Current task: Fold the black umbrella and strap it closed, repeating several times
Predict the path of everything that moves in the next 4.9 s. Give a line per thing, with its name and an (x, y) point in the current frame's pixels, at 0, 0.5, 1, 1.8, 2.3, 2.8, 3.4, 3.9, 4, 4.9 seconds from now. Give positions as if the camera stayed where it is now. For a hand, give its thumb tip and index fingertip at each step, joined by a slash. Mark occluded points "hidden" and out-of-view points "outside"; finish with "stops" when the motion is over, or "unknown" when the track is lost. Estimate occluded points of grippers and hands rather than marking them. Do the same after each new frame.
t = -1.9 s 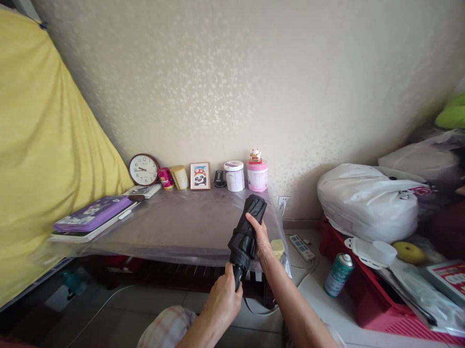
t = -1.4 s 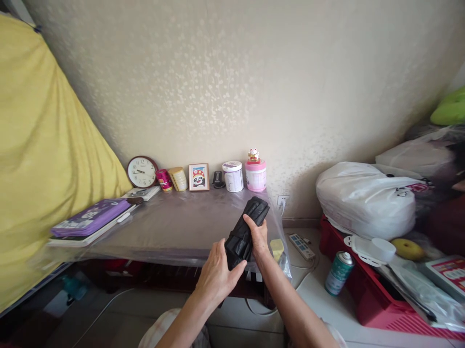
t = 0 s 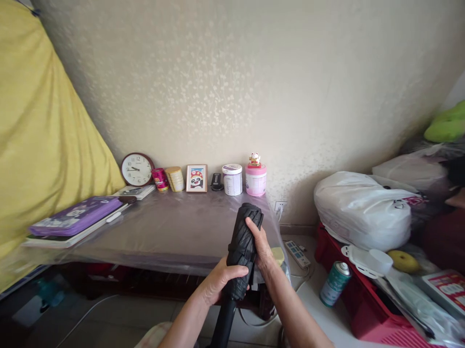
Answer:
black folding umbrella: (241, 251) (241, 252) (235, 253) (220, 245) (217, 243) (212, 242) (217, 243) (219, 246) (219, 245) (224, 247)
left hand: (249, 268)/(247, 265) (238, 265)/(247, 261) (228, 267)/(237, 266) (224, 255)/(225, 245) (219, 249)/(223, 250) (212, 245)/(220, 252) (222, 250)/(224, 247) (226, 258)/(228, 247) (226, 258)/(228, 247) (228, 254)/(230, 250)

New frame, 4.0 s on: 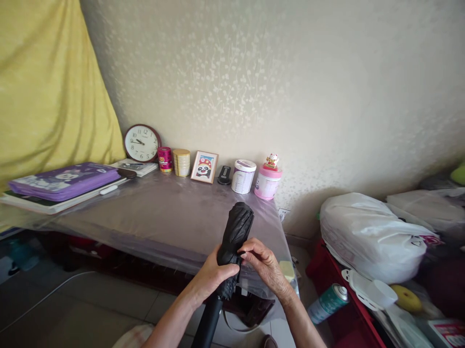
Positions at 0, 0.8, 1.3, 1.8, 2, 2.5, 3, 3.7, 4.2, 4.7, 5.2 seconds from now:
black folding umbrella: (231, 251) (235, 254) (248, 276) (250, 268) (250, 260) (241, 254) (233, 248) (235, 246) (231, 241) (247, 257) (247, 251)
left hand: (237, 268)/(239, 254) (242, 264)/(240, 258) (254, 297)/(254, 276) (253, 275)/(252, 273) (244, 259)/(250, 278) (237, 251)/(245, 269) (239, 250)/(236, 254) (240, 255)/(236, 250) (224, 239)/(235, 261) (233, 250)/(248, 281) (231, 255)/(223, 242)
right hand: (244, 254)/(240, 255) (251, 241)/(250, 239) unknown

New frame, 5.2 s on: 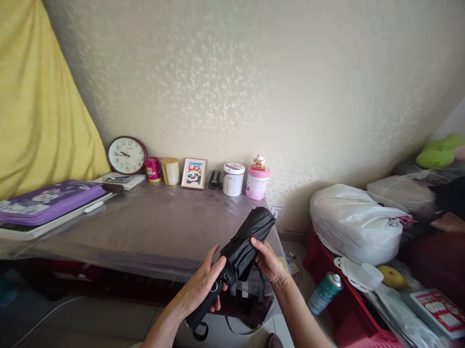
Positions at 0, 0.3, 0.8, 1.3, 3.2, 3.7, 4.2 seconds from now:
black folding umbrella: (240, 251) (240, 250) (244, 249) (243, 250) (267, 268) (251, 249) (232, 234)
left hand: (224, 257)/(216, 246) (230, 264)/(217, 242) (229, 256)/(234, 269) (225, 277)/(218, 242) (237, 314)/(220, 325) (225, 286)/(214, 283) (220, 260)/(212, 258)
right hand: (252, 240)/(248, 238) (257, 233)/(250, 237) (260, 243)/(257, 235) (253, 238)/(250, 236) unknown

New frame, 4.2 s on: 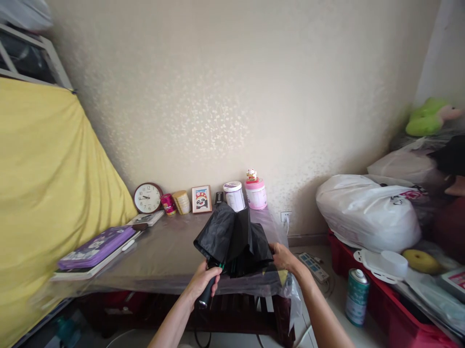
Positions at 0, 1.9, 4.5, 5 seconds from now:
black folding umbrella: (231, 244) (233, 251) (241, 253) (239, 253)
left hand: (222, 267)/(217, 267) (222, 280)/(219, 255) (223, 283)/(225, 261) (220, 286)/(224, 258)
right hand: (269, 261)/(267, 260) (228, 223)/(225, 224) (244, 227)/(244, 231) (240, 225)/(241, 230)

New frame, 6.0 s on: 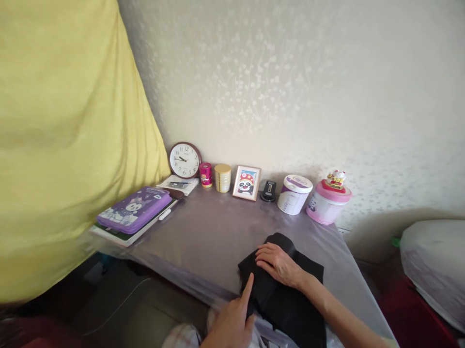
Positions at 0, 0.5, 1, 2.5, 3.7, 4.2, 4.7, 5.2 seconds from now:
left hand: (251, 318)/(248, 275) (252, 315)/(249, 276) (254, 314)/(249, 276) (255, 319)/(258, 278) (255, 315)/(252, 283) (256, 316)/(252, 277) unknown
right hand: (260, 257)/(256, 257) (316, 262)/(300, 259) (322, 297)/(310, 296) (257, 251)/(256, 253) (268, 254)/(261, 251) (259, 302)/(250, 282) (278, 237)/(273, 236) (328, 291)/(313, 280)

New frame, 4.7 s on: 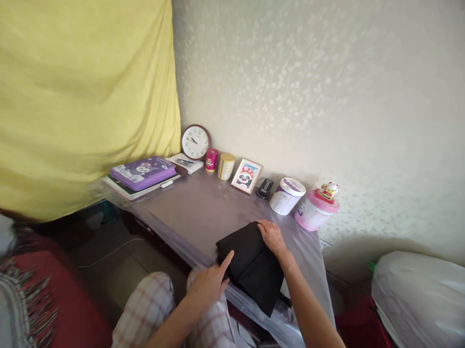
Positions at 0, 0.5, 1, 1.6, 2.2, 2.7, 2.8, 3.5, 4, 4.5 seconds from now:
right hand: (261, 225)/(257, 224) (291, 278)/(281, 266) (283, 269)/(275, 265) (250, 230)/(246, 230) (241, 232)/(238, 232) (254, 247)/(248, 242) (259, 248)/(254, 242) (230, 252)/(225, 248) (257, 224)/(253, 222) (291, 268)/(284, 260)

